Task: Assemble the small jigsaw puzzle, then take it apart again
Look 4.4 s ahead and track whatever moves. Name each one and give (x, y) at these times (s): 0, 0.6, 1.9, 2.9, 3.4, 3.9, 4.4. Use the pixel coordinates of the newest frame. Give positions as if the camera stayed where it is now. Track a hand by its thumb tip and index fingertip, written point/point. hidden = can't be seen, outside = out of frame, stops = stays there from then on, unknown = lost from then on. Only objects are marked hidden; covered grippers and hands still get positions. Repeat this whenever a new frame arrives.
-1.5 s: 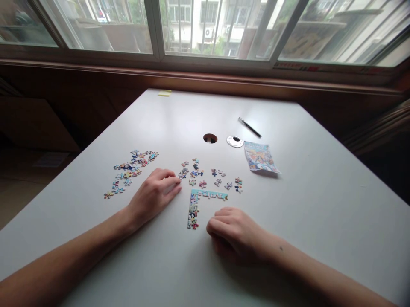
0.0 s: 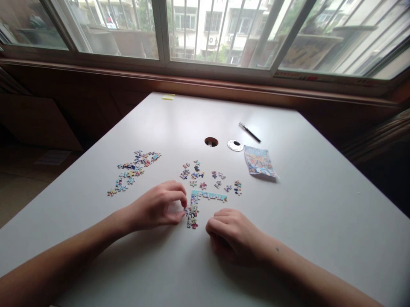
small multicolored jigsaw piece: (186, 211) (191, 233) stops
left hand: (181, 211)/(186, 210) (186, 230)/(188, 230) (183, 203)/(185, 205) (180, 202)/(185, 205) stops
right hand: (220, 238)/(219, 243) (220, 237)/(220, 242) (220, 238)/(219, 242) (222, 235)/(223, 235) (222, 234)/(223, 236) (222, 235)/(222, 236) (221, 230)/(220, 232)

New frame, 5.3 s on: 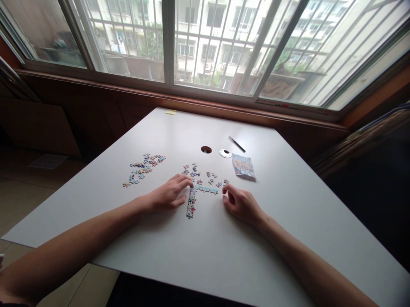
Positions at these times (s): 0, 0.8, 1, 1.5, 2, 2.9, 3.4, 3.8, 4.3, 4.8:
left hand: (183, 197)/(194, 190) (190, 219)/(199, 192) (190, 220)/(198, 192) (190, 218)/(197, 195) (185, 193)/(193, 190) (179, 192)/(180, 194) (175, 184)/(176, 184) stops
right hand: (227, 198)/(225, 196) (227, 199)/(220, 194) (227, 199)/(218, 192) (226, 199)/(216, 191) (227, 200)/(225, 200) (226, 199)/(226, 201) (225, 199)/(229, 203) stops

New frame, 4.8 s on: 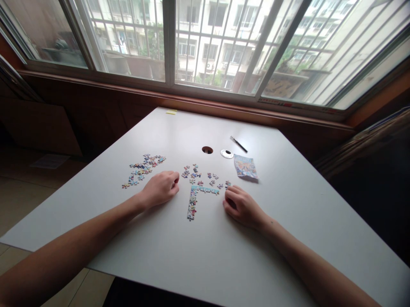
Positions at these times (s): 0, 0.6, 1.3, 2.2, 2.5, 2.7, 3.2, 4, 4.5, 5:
small multicolored jigsaw piece: (220, 186) (220, 186) (220, 186) (219, 198) (208, 211) (203, 211) (191, 224) stops
left hand: (175, 185)/(175, 185) (175, 184)/(176, 185) (175, 184)/(176, 185) (189, 192)/(189, 194) (204, 216)/(210, 216) (197, 214)/(200, 218) (187, 224)/(190, 231) (187, 221)/(189, 229) (189, 224)/(190, 227) (190, 224)/(197, 196)
right hand: (226, 201)/(232, 206) (229, 193)/(224, 185) (229, 192)/(223, 187) (223, 199)/(220, 197) (210, 209)/(211, 210) (206, 216)/(205, 213) (204, 229)/(192, 224) (205, 229)/(193, 226) (206, 228)/(195, 223) (221, 201)/(213, 193)

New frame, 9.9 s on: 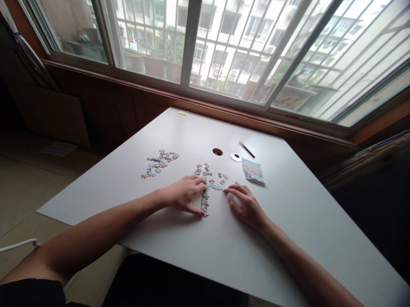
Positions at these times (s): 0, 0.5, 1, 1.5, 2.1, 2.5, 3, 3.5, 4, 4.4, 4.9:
left hand: (205, 217)/(207, 195) (205, 218)/(206, 195) (204, 218)/(206, 196) (204, 218)/(206, 195) (204, 213)/(210, 192) (197, 187)/(205, 185) (198, 188)/(205, 187) (192, 175)/(195, 172) (194, 178)/(202, 177) stops
right hand: (231, 198)/(224, 192) (231, 198)/(224, 192) (231, 199)/(224, 192) (231, 199)/(224, 192) (233, 198)/(228, 190) (238, 194)/(232, 190) (237, 195)/(233, 191) (250, 188)/(248, 185) stops

